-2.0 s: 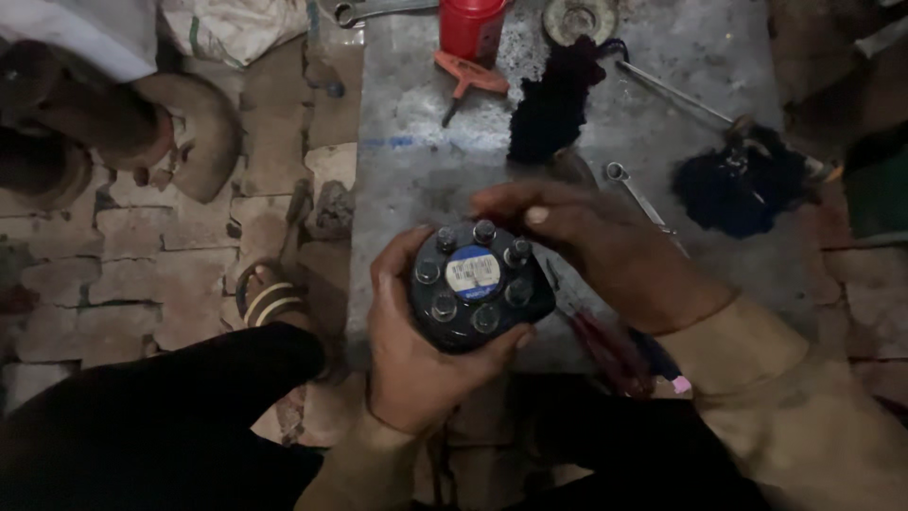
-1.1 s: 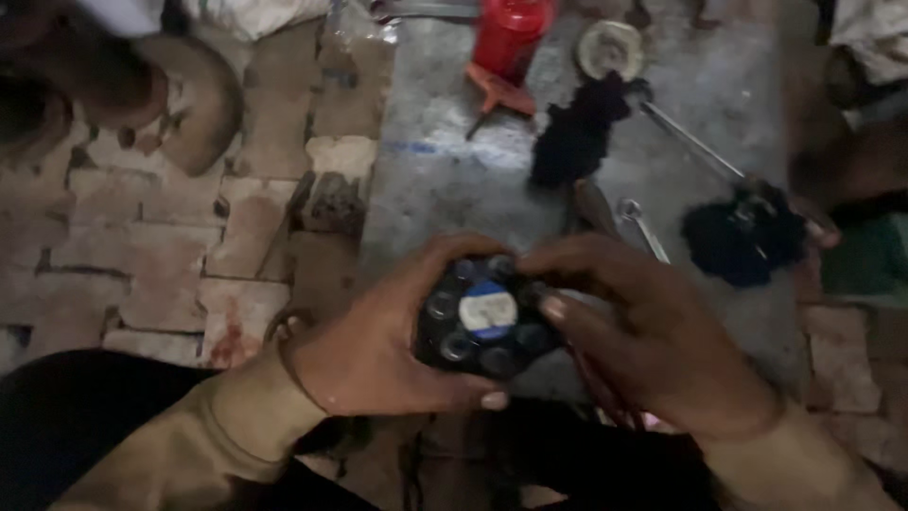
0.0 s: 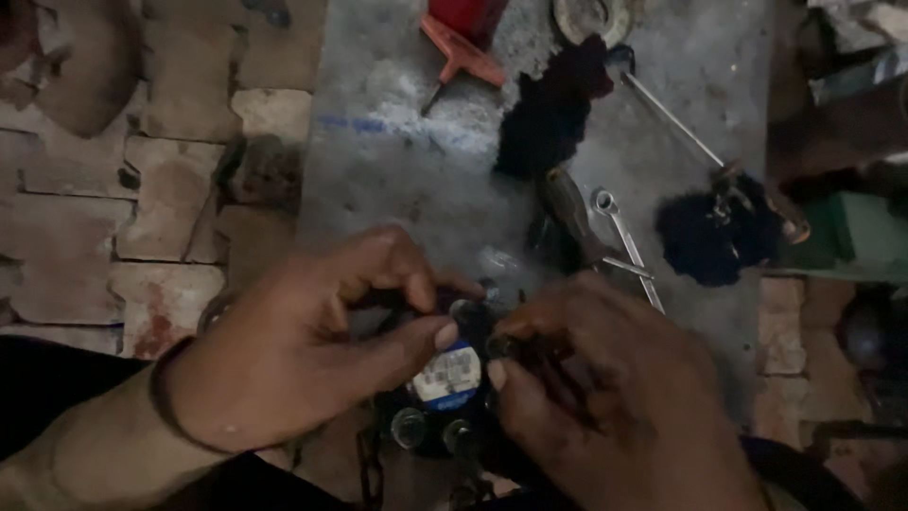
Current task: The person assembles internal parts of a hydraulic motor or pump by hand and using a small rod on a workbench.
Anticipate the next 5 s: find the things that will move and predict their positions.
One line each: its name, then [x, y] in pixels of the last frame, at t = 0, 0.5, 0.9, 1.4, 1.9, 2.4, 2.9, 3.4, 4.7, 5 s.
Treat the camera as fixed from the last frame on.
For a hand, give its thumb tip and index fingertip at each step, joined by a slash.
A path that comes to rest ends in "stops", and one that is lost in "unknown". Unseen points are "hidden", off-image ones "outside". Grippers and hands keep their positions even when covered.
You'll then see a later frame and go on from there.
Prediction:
black hydraulic motor with blue and white label: [448, 380] [470, 372] [466, 373] [461, 372] [461, 366] [448, 366] [440, 360] [438, 362] [446, 359] [445, 355]
steel hex bolt: [502, 346] [518, 339] [592, 331] [710, 319] [600, 312] [527, 307] [509, 276] hidden hidden hidden
steel hex bolt: [463, 312] [481, 305] [476, 310] [471, 308] [468, 303] [457, 303] [448, 300] stops
left hand: [435, 337]/[435, 320] [458, 327]/[426, 300] [447, 349]/[441, 314] [438, 353]/[442, 310] [442, 341]/[438, 293] [426, 327]/[396, 309] [405, 331]/[397, 313] [402, 330]/[406, 305] [415, 328]/[414, 278] [428, 315]/[402, 300]
right hand: [513, 372]/[524, 340] [517, 357]/[525, 316] [538, 361]/[545, 322] [694, 302]/[698, 274] [594, 236]/[570, 243] [536, 296]/[553, 300] [536, 249]/[533, 238] [448, 313]/[445, 276] [470, 326]/[455, 288] [454, 324]/[461, 278]

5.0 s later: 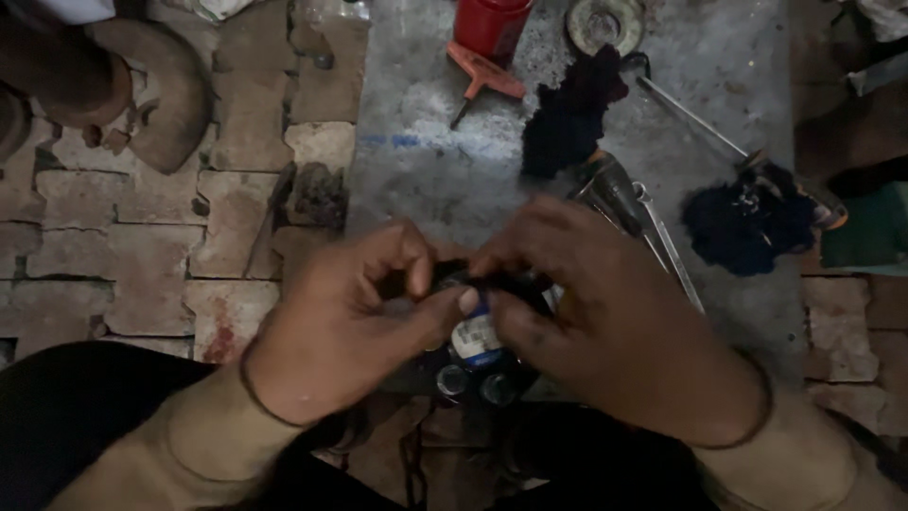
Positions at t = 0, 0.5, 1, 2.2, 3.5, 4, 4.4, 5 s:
black hydraulic motor with blue and white label: [480, 338] [482, 339] [479, 316] [454, 308] [466, 306] [450, 306] stops
steel hex bolt: [480, 285] [495, 281] hidden [444, 237] [459, 256] [449, 256] [452, 256] [459, 258]
left hand: [463, 301]/[439, 289] [478, 293]/[463, 279] [460, 263]/[448, 262] [419, 262]/[423, 253] [438, 291]/[429, 258] [443, 282]/[422, 253] [429, 287]/[427, 247] [445, 282]/[417, 247]
right hand: [487, 305]/[491, 265] [503, 321]/[492, 244] [500, 383]/[513, 253] [480, 388]/[492, 209] [461, 276]/[454, 232] [475, 261]/[479, 227] [465, 270]/[460, 241] [469, 277]/[465, 251]

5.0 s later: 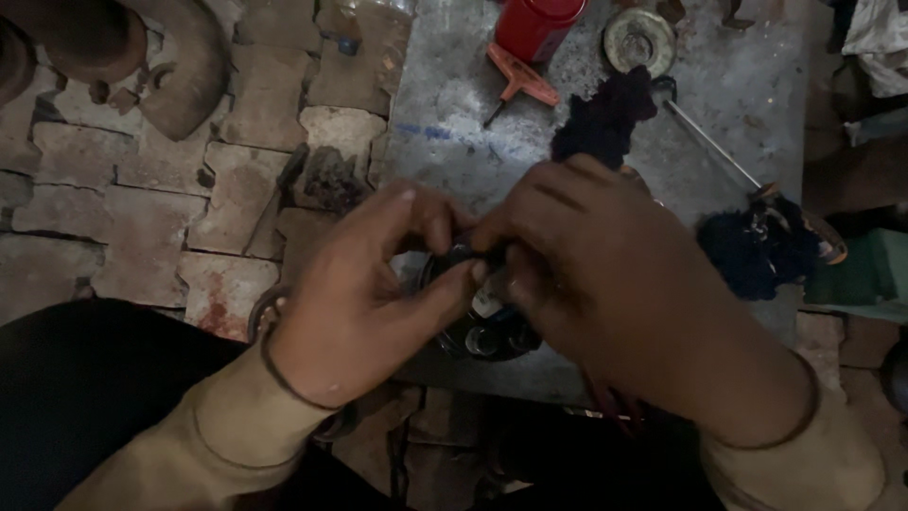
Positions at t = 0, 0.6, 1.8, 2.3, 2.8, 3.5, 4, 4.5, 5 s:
steel hex bolt: [490, 253] hidden [492, 239] [491, 237] [494, 231] hidden hidden hidden hidden
steel hex bolt: [460, 253] [463, 257] [466, 254] [465, 256] [463, 254] [459, 250] [451, 261] [440, 255] [430, 224]
steel hex bolt: [541, 295] [541, 295] [541, 295] [541, 295] [541, 295] [541, 295] [543, 298] [626, 255] hidden
left hand: [475, 275]/[451, 238] [460, 286]/[450, 232] [485, 270]/[453, 237] [475, 280]/[467, 232] [469, 282]/[465, 245] [443, 276]/[474, 222] [418, 286]/[460, 244] [429, 276]/[443, 244] [409, 248]/[415, 197]
right hand: [501, 272]/[501, 246] [505, 275]/[491, 244] [503, 262]/[514, 223] [511, 266]/[507, 219] [522, 241]/[507, 207] [579, 277]/[571, 235] [560, 329]/[537, 278] [606, 266]/[611, 229] [569, 252]/[568, 223]

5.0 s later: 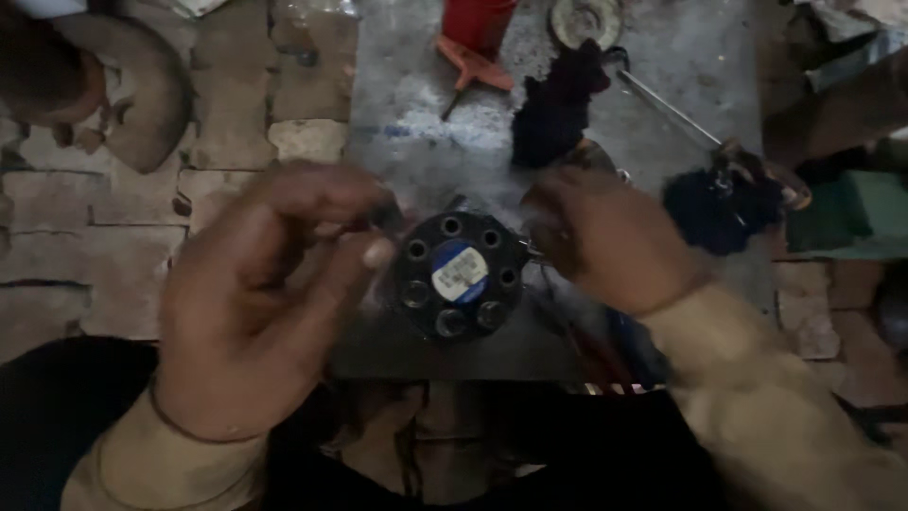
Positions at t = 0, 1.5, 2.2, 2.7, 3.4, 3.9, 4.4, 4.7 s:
steel hex bolt: [386, 217] hidden [361, 281] [346, 284] [348, 304] [350, 311] [339, 313] [334, 314]
steel hex bolt: [414, 294] hidden [413, 298] [406, 303] [410, 313] [410, 313] [398, 318] [396, 321]
steel hex bolt: [450, 322] [450, 322] [454, 324] [463, 328] [539, 262] hidden hidden hidden
steel hex bolt: [491, 314] [546, 239] hidden hidden hidden hidden hidden hidden
left hand: [368, 243]/[368, 192] [409, 323]/[416, 283] [422, 314]/[397, 281] [410, 327]/[394, 286] [402, 354]/[401, 299] [418, 338]/[416, 285] [400, 352]/[402, 299] [398, 350]/[383, 304]
right hand: [544, 232]/[539, 203] [562, 248]/[566, 214] [461, 349]/[475, 301] [464, 361]/[465, 312] [572, 274]/[579, 258] [473, 387]/[472, 323] [560, 268]/[561, 219] [620, 270]/[628, 243]

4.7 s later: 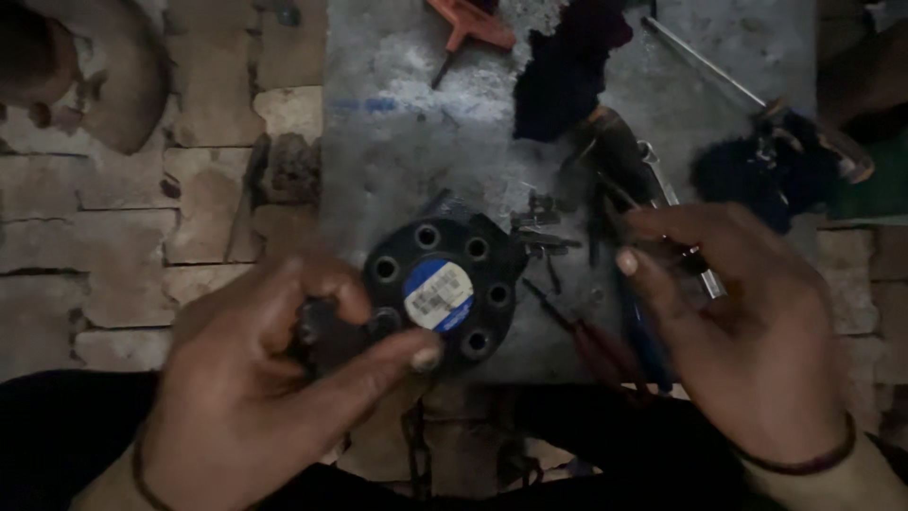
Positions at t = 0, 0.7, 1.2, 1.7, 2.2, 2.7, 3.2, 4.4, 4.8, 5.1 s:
steel hex bolt: [315, 321] [307, 321] [300, 321] [307, 318] [316, 306] [313, 299] [316, 300] hidden [312, 337] [295, 333]
steel hex bolt: [384, 324] [359, 328] [368, 320] [377, 312] [375, 308] [374, 306] [378, 309] [377, 321] [347, 310] [326, 313]
left hand: [387, 357]/[370, 306] [366, 347]/[368, 303] [365, 351]/[361, 303] [387, 349]/[390, 301] [383, 343]/[385, 294] [388, 337]/[386, 298] [395, 342]/[378, 302] [382, 354]/[370, 295] [345, 343]/[339, 284] [329, 343]/[321, 292]
right hand: [637, 264]/[647, 231] [638, 266]/[652, 231] [616, 282]/[619, 238] [595, 285]/[598, 237] [587, 301]/[589, 245] [561, 320]/[568, 258] [556, 324]/[557, 268] [579, 318]/[578, 260] [572, 308]/[575, 245] [569, 323]/[572, 264]

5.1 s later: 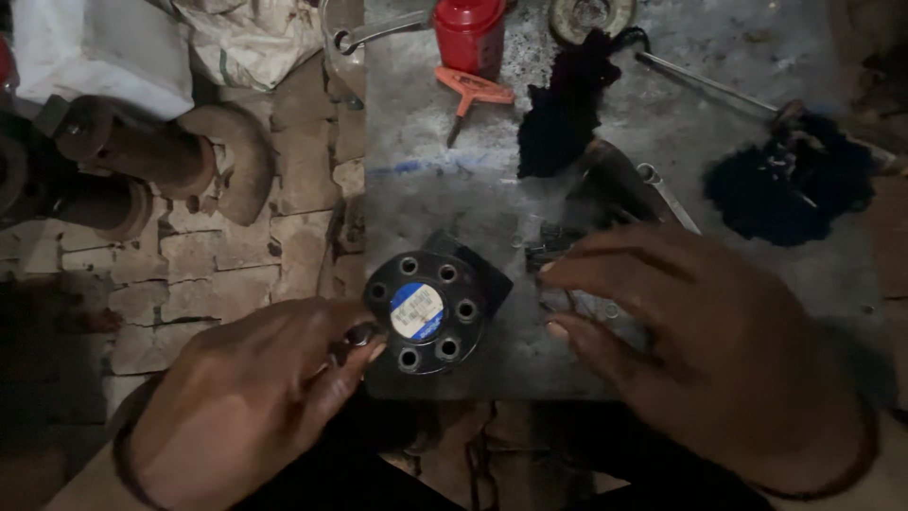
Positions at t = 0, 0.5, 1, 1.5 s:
steel hex bolt: [338, 351] [319, 341] [339, 347] [376, 399]
steel hex bolt: [362, 335] [352, 325] [364, 327] [439, 370]
left hand: [363, 359]/[357, 319] [362, 351]/[357, 310] [365, 358]/[359, 332] [461, 391]/[463, 360]
right hand: [559, 336]/[557, 284] [556, 332]/[550, 287] [558, 334]/[549, 283] [525, 409]/[486, 355]

